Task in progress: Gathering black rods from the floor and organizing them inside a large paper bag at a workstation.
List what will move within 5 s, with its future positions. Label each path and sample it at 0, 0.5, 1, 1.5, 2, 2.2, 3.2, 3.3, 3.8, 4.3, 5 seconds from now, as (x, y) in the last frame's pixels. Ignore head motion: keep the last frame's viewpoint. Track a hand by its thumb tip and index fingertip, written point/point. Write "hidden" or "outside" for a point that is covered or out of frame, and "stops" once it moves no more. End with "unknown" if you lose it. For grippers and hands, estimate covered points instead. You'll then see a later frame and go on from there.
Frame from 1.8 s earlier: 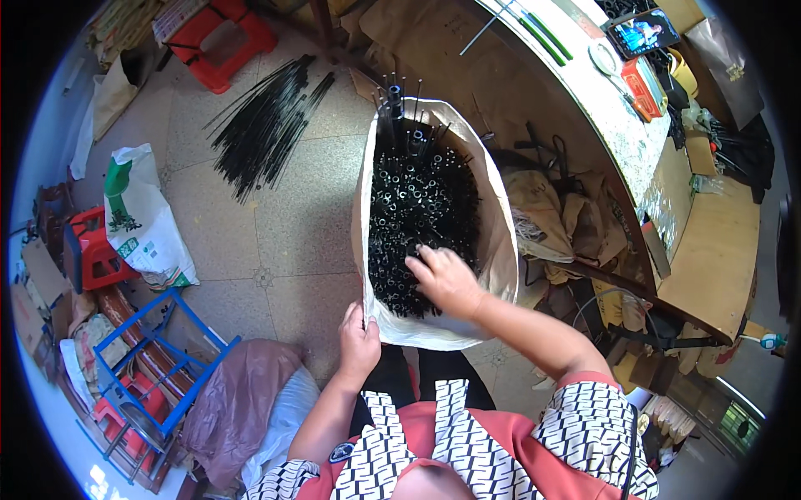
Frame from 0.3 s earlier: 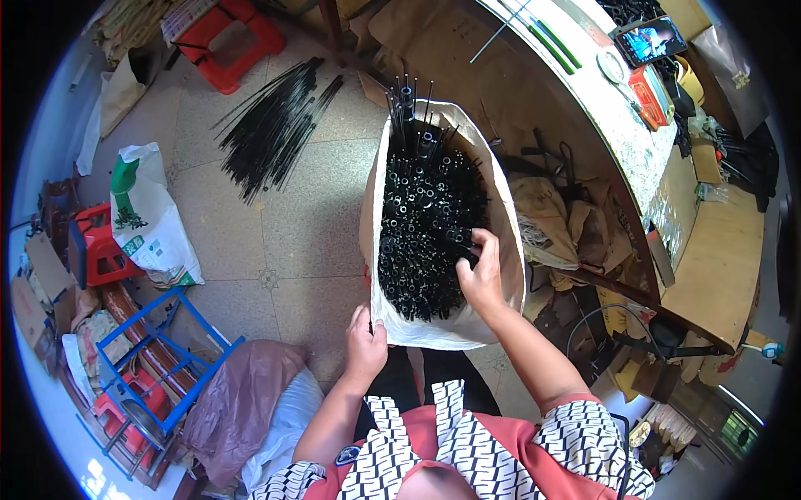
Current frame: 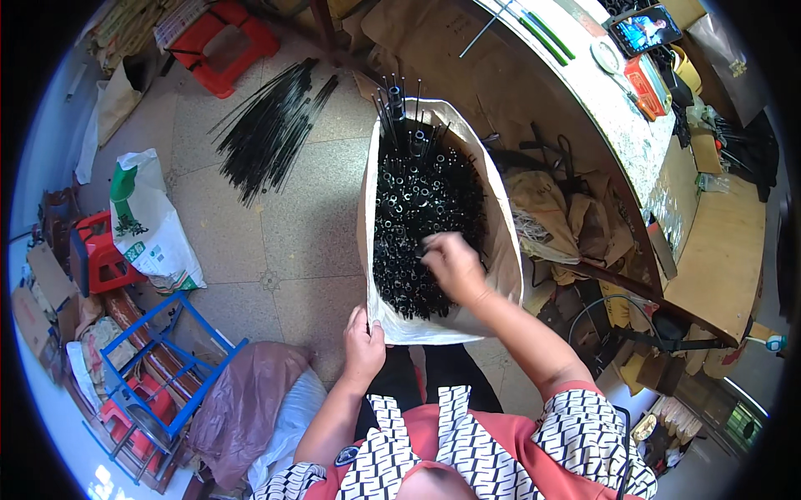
large white sack: (438, 225) (439, 230) (433, 229) (433, 230) (439, 227) (438, 228) (443, 238) (443, 240) (448, 247) (464, 282) (472, 293)
large bundle of black umbrella frames: (428, 227) (425, 222) (419, 220) (415, 225) (426, 220) (426, 216) (429, 232) (429, 234) (435, 236) (447, 265) (450, 285)
left hand: (377, 323)/(377, 306) (376, 324)/(376, 307) (374, 320)/(377, 311) (373, 323)/(375, 313) (375, 320)/(375, 311) (372, 321)/(371, 313) (364, 333)/(361, 325) (364, 334)/(359, 327) (375, 344)/(368, 336) (393, 307)/(371, 287) (386, 286)/(384, 279)
right hand: (434, 259)/(442, 246) (434, 256)/(439, 246) (435, 254)/(440, 244) (454, 236)/(455, 234) (405, 258)/(407, 225) (373, 270)/(376, 257) (494, 255)/(492, 250) (485, 266)/(481, 260) (416, 230)/(426, 204) (452, 281)/(444, 274) (463, 258)/(479, 232)

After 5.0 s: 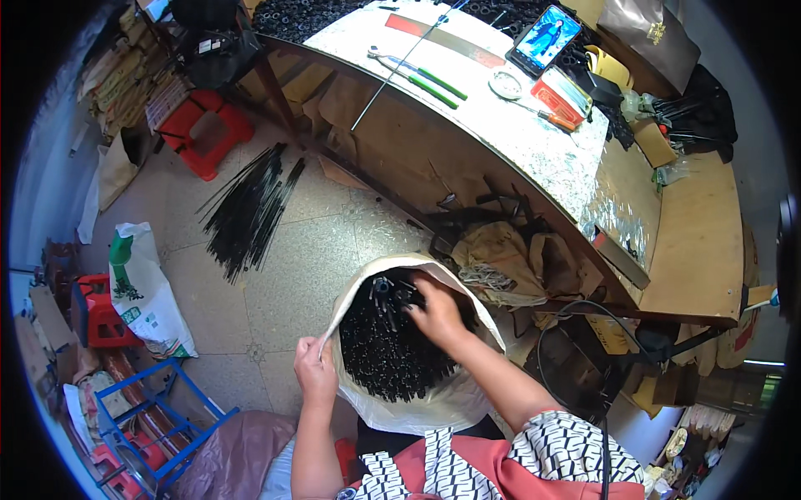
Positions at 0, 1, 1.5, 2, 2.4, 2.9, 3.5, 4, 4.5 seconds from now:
large white sack: (413, 344) (406, 345) (414, 347) (413, 349) (420, 363) (425, 363) (420, 345) (408, 340) (416, 336)
black folded umbrella frame: (386, 290) (386, 290) (352, 298) (413, 289) (344, 288) (312, 277) (453, 280) (500, 290) (536, 263)
left hand: (328, 342)/(327, 336) (326, 330)/(326, 330) (331, 331)/(332, 331) (330, 335)/(327, 331) (368, 323)/(327, 289) (336, 260)/(326, 240) (353, 330)/(318, 290) (366, 326)/(351, 306) (366, 299)/(365, 275)
right hand: (401, 312)/(413, 286) (431, 315)/(430, 281) (358, 305)/(356, 277) (433, 287)/(425, 269) (361, 287)/(345, 267) (323, 269)/(305, 255) (474, 276)/(464, 268) (551, 283)/(553, 258) (596, 268)/(598, 232)

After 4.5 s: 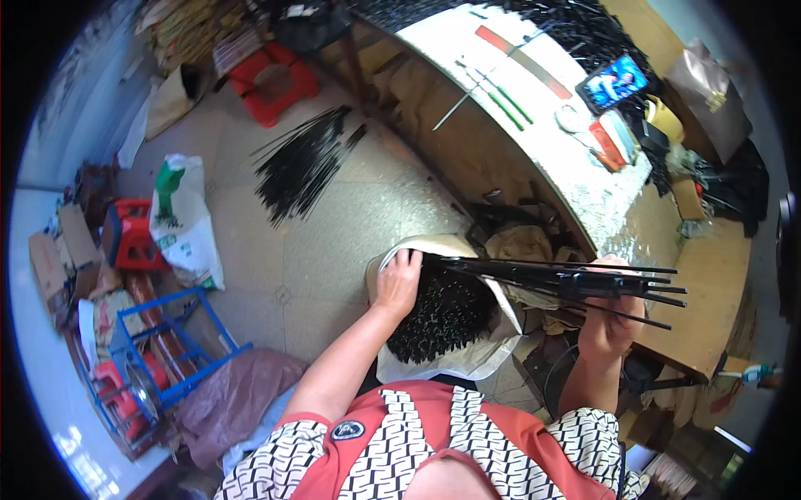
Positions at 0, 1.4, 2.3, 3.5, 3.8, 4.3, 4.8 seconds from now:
large white sack: (444, 310) (451, 308) (432, 309) (466, 286) (448, 291) (410, 293) (426, 299)
large bundle of black umbrella frames: (441, 312) (441, 312) (441, 312) (441, 312) (441, 312) (408, 284) (425, 287)
black folded umbrella frame: (551, 279) (596, 221) (593, 275) (452, 279) hidden hidden hidden
left hand: (410, 270)/(414, 250) (409, 266)/(416, 260) (359, 312)/(352, 314) (395, 250)/(394, 263) (375, 251)/(374, 269) (330, 264)/(315, 277) (374, 264)/(362, 272)
right hand: (589, 292)/(594, 271) (617, 229)/(630, 207) (660, 298)/(668, 274) (451, 297)/(454, 285) (416, 303)/(416, 290) (453, 279)/(457, 256) (397, 299)/(394, 268)

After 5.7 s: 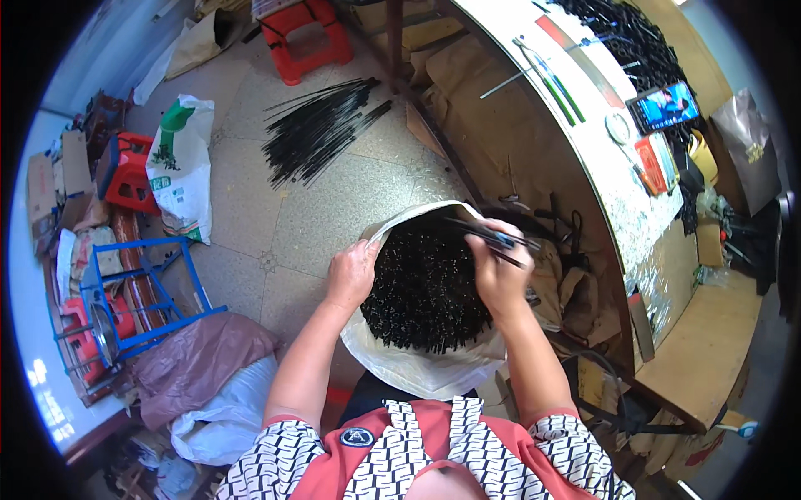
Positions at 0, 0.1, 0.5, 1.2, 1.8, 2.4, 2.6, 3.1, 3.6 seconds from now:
black folded umbrella frame: (486, 235) (546, 252) (628, 280) (554, 315) hidden hidden hidden hidden hidden
black folded umbrella frame: hidden hidden (538, 275) (538, 275) (538, 275) (526, 257) (594, 290) (500, 301) hidden
left hand: (374, 242)/(367, 251) (376, 240)/(370, 249) (380, 241)/(371, 246) (355, 230)/(353, 226) (358, 228)/(355, 226) (362, 232)/(359, 228) (360, 231)/(358, 228) (353, 235)/(351, 230) (398, 265)/(392, 251)
right hand: (472, 236)/(483, 223) (544, 265)/(558, 251) (716, 329)/(714, 287) (627, 370)/(643, 318) (419, 300)/(429, 267) (539, 272)/(549, 251) (688, 352)/(686, 315) (507, 322)/(530, 289) (454, 334)/(468, 319)

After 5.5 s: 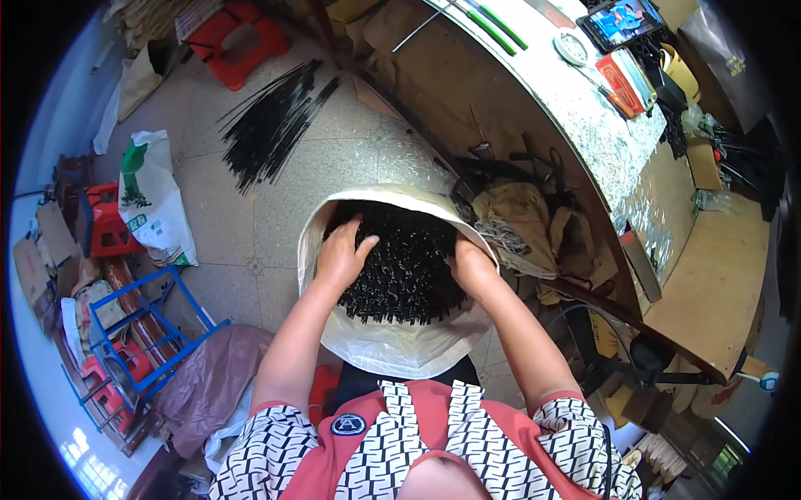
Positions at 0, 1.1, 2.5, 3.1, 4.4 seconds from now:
large white sack: (396, 280) (396, 280) (396, 280) (397, 230) (395, 242)
large bundle of black umbrella frames: (397, 262) (398, 257) (384, 227) (385, 220) (385, 220)
left hand: (379, 236)/(362, 213) (401, 236)/(363, 187) (351, 207)/(346, 191) (402, 353)/(389, 323) (399, 311)/(387, 296)
right hand: (445, 255)/(454, 221) (465, 257)/(472, 222) (410, 203)/(408, 173) (410, 179)/(409, 177) (460, 157)/(463, 145)

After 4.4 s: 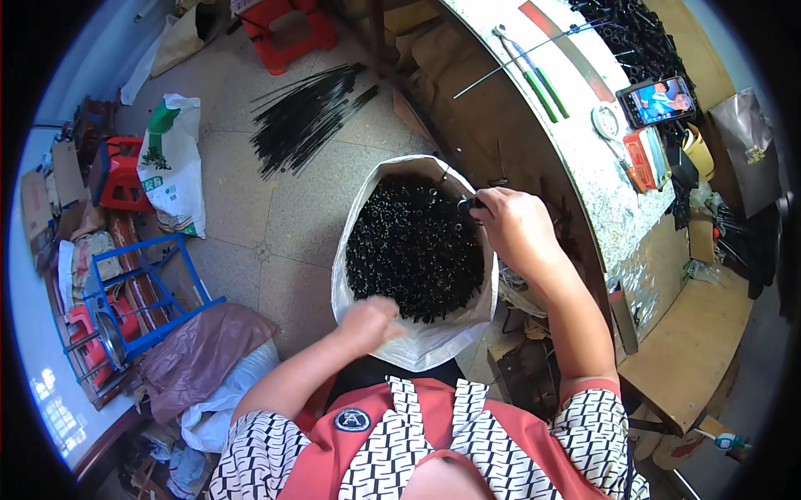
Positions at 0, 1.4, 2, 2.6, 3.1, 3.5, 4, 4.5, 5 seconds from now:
black folded umbrella frame: (467, 206) (453, 209) (521, 100) (419, 114) (430, 207) (437, 184) (425, 168) (424, 149) (412, 155)
black folded umbrella frame: hidden (411, 198) (439, 111) (382, 127) (379, 228) (374, 227) (376, 197) (345, 188) (336, 193)
left hand: (400, 326)/(391, 311) (413, 204)/(415, 188) (452, 92)/(442, 95) outside/(343, 4) (337, 115)/(347, 135) (319, 113)/(342, 132) (356, 158)/(406, 170) (354, 177)/(355, 199) (351, 205)/(353, 201)
right hand: (480, 211)/(485, 201) (476, 217)/(471, 201) (727, 185)/(701, 96) (428, 111)/(421, 129) (422, 182)/(429, 194) (443, 168)/(451, 192) (429, 150)/(425, 173) (431, 127)/(432, 147) (415, 139)/(414, 160)

